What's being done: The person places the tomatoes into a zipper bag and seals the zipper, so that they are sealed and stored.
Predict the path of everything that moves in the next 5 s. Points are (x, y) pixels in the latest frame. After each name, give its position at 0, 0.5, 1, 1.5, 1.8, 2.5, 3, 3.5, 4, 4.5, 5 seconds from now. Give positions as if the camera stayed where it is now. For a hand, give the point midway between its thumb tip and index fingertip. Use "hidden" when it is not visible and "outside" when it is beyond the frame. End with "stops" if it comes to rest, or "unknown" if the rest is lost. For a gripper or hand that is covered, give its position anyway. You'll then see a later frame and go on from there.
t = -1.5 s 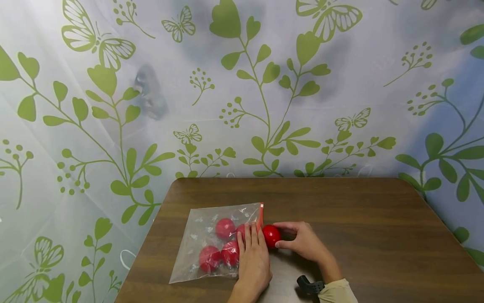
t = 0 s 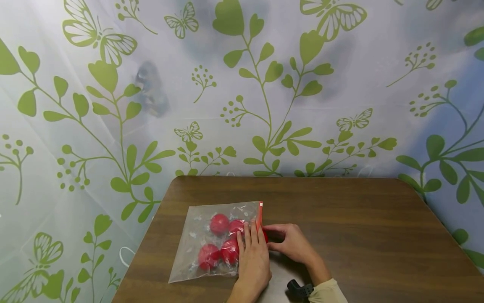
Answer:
clear zipper bag with red seal: (219, 240) (219, 239) (217, 240) (215, 241) (214, 240) (216, 242) (218, 241) (218, 241) (225, 241) (228, 242) (241, 249)
red tomato: (262, 236) hidden hidden hidden hidden hidden (245, 236) (245, 236) (245, 236) (243, 235) (259, 236)
left hand: (266, 246) (266, 247) (265, 244) (262, 244) (263, 244) (272, 237) (252, 220) (246, 205) (249, 201) (248, 206) (244, 211)
right hand: (266, 238) (263, 236) (260, 236) (256, 235) (257, 235) (277, 237) (283, 253) (274, 281) (264, 277) (268, 273) (298, 258)

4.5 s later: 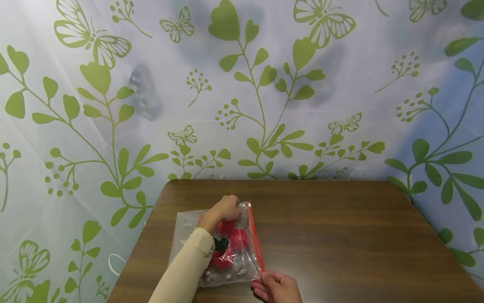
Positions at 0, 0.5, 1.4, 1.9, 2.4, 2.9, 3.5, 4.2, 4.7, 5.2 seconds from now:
clear zipper bag with red seal: (223, 246) (236, 253) (256, 255) stops
red tomato: (238, 239) (254, 239) (271, 235) (272, 236) (271, 236) (271, 236) (272, 236) (273, 236) (271, 237) (269, 235)
left hand: (242, 210) (238, 214) (251, 205) (251, 203) (251, 204) (253, 204) (253, 203) (250, 202) (245, 202) (240, 202)
right hand: (264, 276) (293, 261) (309, 221) (280, 202) (261, 199) (254, 201) (256, 204) (272, 216) (293, 227) (308, 234)

